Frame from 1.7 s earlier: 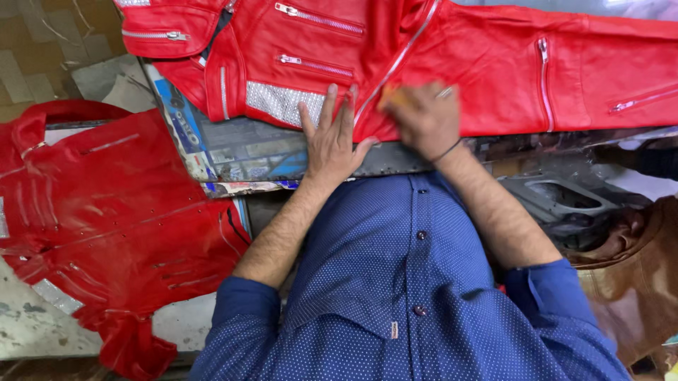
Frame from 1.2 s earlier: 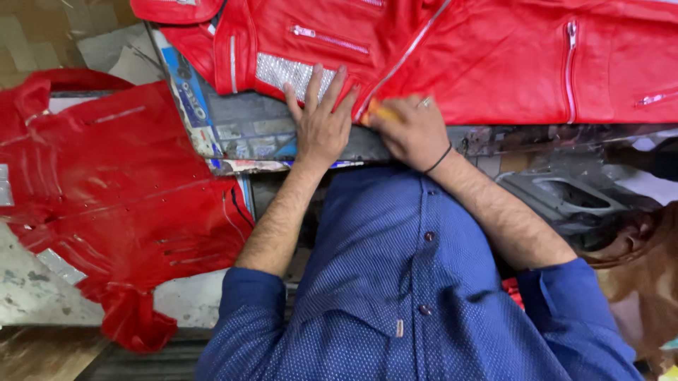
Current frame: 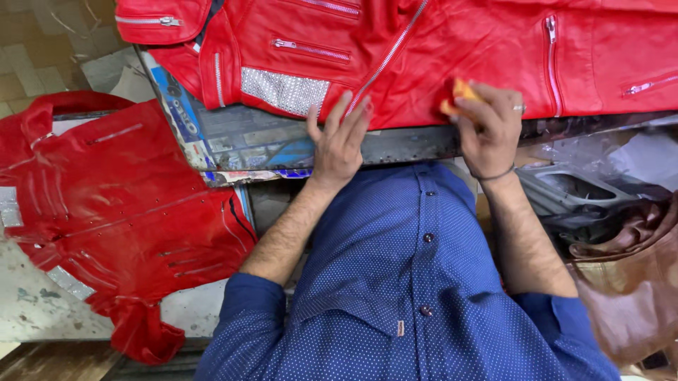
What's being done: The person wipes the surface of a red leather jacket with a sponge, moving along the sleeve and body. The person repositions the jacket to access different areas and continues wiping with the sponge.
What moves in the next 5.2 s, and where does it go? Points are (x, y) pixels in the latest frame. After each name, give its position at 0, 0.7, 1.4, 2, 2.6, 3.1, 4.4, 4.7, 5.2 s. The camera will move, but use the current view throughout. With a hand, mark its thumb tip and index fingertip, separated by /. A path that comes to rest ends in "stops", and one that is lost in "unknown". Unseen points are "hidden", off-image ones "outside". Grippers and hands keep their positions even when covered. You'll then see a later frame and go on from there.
yellow sponge stained red: (460, 96) (423, 76) (407, 122) (441, 121) (475, 128) (446, 90) (463, 97) (461, 85) (400, 95)
left hand: (354, 130)/(368, 105) (350, 119)/(356, 88) (350, 120)/(355, 91) (367, 121)/(374, 91) (351, 121)/(367, 93) (355, 121)/(357, 95) (400, 131)/(387, 78) (400, 132)/(388, 77) (391, 131)/(379, 75)
right hand: (451, 117)/(455, 101) (433, 101)/(415, 95) (414, 140)/(402, 130) (464, 130)/(453, 117) (478, 141)/(466, 132) (421, 114)/(414, 108) (460, 114)/(454, 110) (448, 105)/(446, 101) (412, 106)/(400, 95)

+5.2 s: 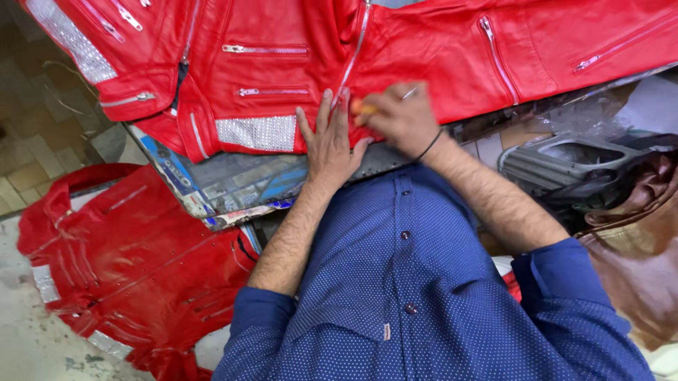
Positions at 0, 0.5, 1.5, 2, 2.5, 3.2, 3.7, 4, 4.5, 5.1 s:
yellow sponge stained red: (366, 108) (424, 97) (487, 73) (392, 126) (516, 86) (643, 12) outside outside outside outside
red leather jacket with zippers: (318, 53) (318, 53) (318, 53) (318, 53) (318, 53) (322, 67) (336, 83) (344, 93) (348, 93) (354, 95)
left hand: (369, 141)/(341, 95) (345, 144)/(323, 89) (372, 129)/(352, 88) (370, 129)/(351, 91) (367, 134)/(352, 101) (317, 172)/(298, 165) (287, 152)/(258, 163) (284, 151)/(254, 164) (278, 151)/(249, 160) (283, 147)/(260, 153)
right hand: (380, 116)/(365, 108) (417, 111)/(406, 102) (460, 96)/(451, 86) (406, 131)/(394, 120) (497, 103)/(496, 94) (647, 30)/outside outside outside outside outside

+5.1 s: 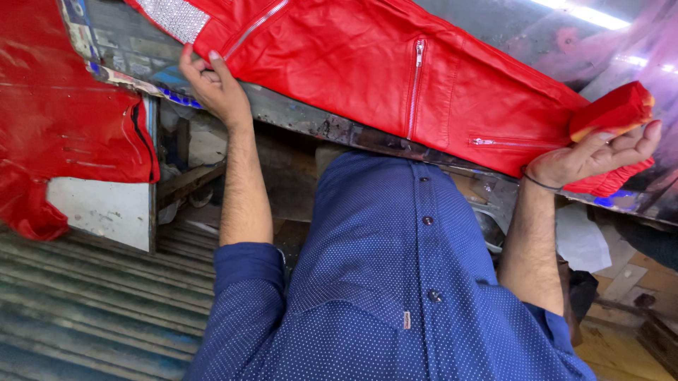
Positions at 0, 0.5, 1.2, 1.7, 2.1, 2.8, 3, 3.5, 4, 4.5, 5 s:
yellow sponge stained red: (612, 112) (619, 113) (636, 154) (523, 178) (492, 175) (491, 177) (497, 173) (496, 172) (480, 160) (443, 125) (445, 132)
red leather jacket with zippers: (312, 48) (318, 44) outside outside outside stops
left hand: (213, 49)/(185, 39) (219, 45)/(178, 36) (274, 76)/(265, 57) (331, 89)/(356, 26) (327, 83)/(351, 31) (258, 81)/(258, 44) (263, 79)/(262, 45) (259, 76)/(258, 46) (327, 81)/(333, 67) (380, 96)/(394, 26) (383, 98)/(398, 28)
right hand: (609, 134)/(658, 124) (615, 133)/(659, 123) (659, 179)/outside (520, 198)/(548, 191) (501, 192)/(526, 192) (497, 192)/(524, 193) (494, 188)/(526, 188) (493, 187)/(517, 185) (477, 176)/(502, 171) (448, 138)/(482, 130) (447, 144)/(473, 133)

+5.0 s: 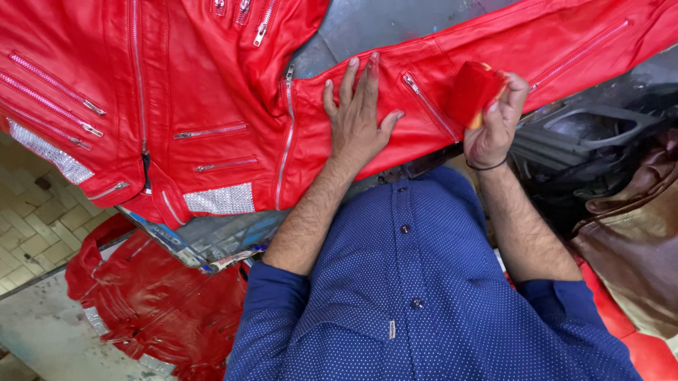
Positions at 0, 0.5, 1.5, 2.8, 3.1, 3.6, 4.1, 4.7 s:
yellow sponge stained red: (477, 95) (407, 70) (423, 37) (655, 0) outside outside outside outside
left hand: (400, 116)/(371, 62) (401, 115)/(373, 59) (408, 111)/(377, 55) (435, 128)/(414, 87) (442, 142)/(419, 110) (447, 128)/(434, 106) (566, 51)/(579, 4) (556, 58)/(576, 0)
right hand: (489, 103)/(503, 75) (405, 77)/(405, 69) (430, 64)/(427, 57) (635, 16)/(646, 14) outside outside outside outside

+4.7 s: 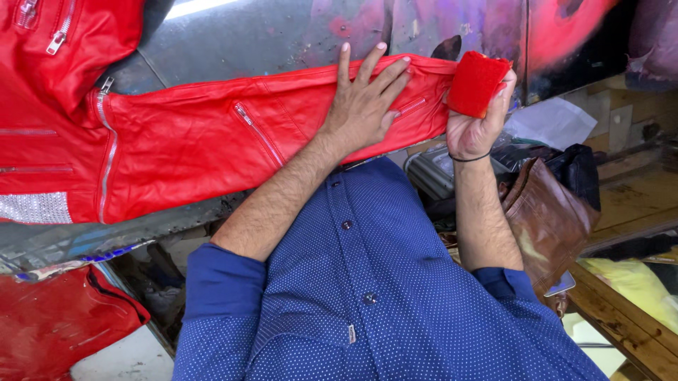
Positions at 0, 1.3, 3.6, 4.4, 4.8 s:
yellow sponge stained red: (478, 85) (472, 90) outside outside outside
left hand: (392, 117)/(405, 74) (394, 95)/(392, 83) unknown
right hand: (505, 86)/(498, 65) (472, 94)/(469, 67) (251, 336)/(196, 308) (336, 154)/(321, 118) outside

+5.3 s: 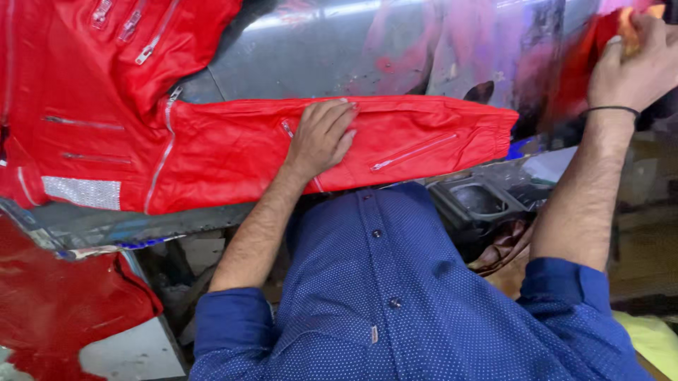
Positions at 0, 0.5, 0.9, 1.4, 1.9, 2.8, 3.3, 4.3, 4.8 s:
yellow sponge stained red: (625, 32) (466, 138) (442, 138) (397, 154) (390, 131) (357, 138) (417, 151) (370, 141) (367, 115)
left hand: (351, 132)/(352, 109) (349, 136)/(354, 110) (358, 144)/(360, 104) (361, 156)/(365, 112) (364, 158)/(362, 109) (365, 156)/(366, 110) (337, 157)/(339, 119) (342, 161)/(330, 109) (343, 160)/(330, 108)
right hand: (611, 57)/(625, 35) (488, 153)/(491, 129) (466, 148)/(467, 124) (398, 155)/(420, 145) (386, 129)/(388, 131) (378, 135)/(380, 134) (421, 146)/(443, 139) (381, 134)/(392, 130) (369, 108)/(376, 109)

